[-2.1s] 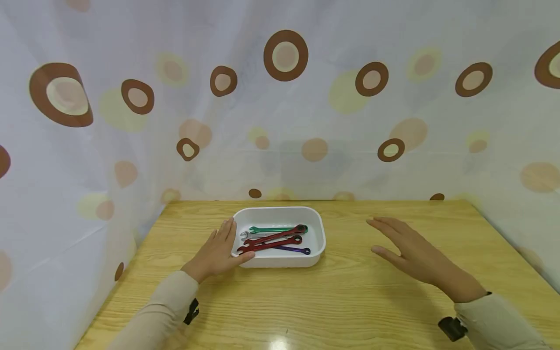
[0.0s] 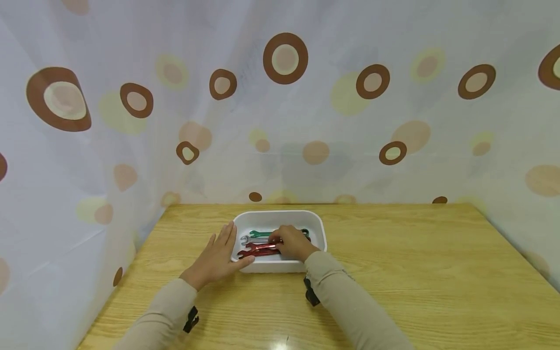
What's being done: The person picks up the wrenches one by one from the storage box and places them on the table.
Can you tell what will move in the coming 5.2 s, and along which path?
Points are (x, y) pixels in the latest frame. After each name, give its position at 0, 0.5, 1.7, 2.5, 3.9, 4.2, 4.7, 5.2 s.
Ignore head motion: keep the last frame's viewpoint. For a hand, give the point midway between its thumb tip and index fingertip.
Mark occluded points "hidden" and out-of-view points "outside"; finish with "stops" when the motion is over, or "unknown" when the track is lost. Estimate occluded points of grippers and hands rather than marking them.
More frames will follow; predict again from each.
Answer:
shorter red wrench: (270, 247) (274, 249) (272, 226) (289, 257) (277, 323) (277, 322) (276, 323) (273, 325)
right hand: (279, 241) (280, 244) (277, 223) (290, 242) (280, 306) (280, 304) stops

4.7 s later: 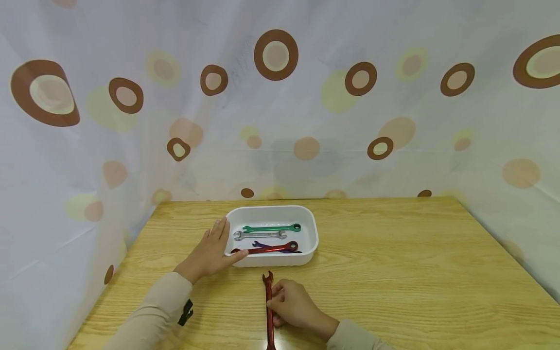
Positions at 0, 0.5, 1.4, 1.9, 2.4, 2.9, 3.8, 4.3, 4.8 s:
right hand: (274, 296) (273, 294) (273, 294) (269, 268) (271, 230) (264, 236) (261, 246) (265, 247) (267, 244)

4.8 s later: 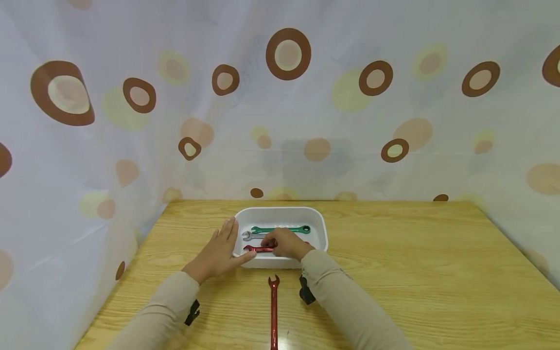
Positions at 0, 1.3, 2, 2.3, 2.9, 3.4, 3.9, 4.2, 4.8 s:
longer red wrench: (274, 250) (275, 235) (276, 221) (278, 222) (285, 223) (301, 262) (304, 305) (304, 313) (304, 316)
right hand: (275, 246) (278, 233) (276, 215) (277, 211) (287, 211) (304, 244) (307, 284) (308, 293) (308, 297)

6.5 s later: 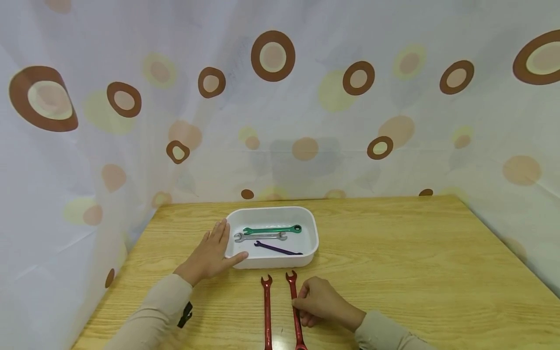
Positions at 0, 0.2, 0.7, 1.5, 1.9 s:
right hand: (301, 299) (301, 299) (302, 299) (274, 240) (274, 218)

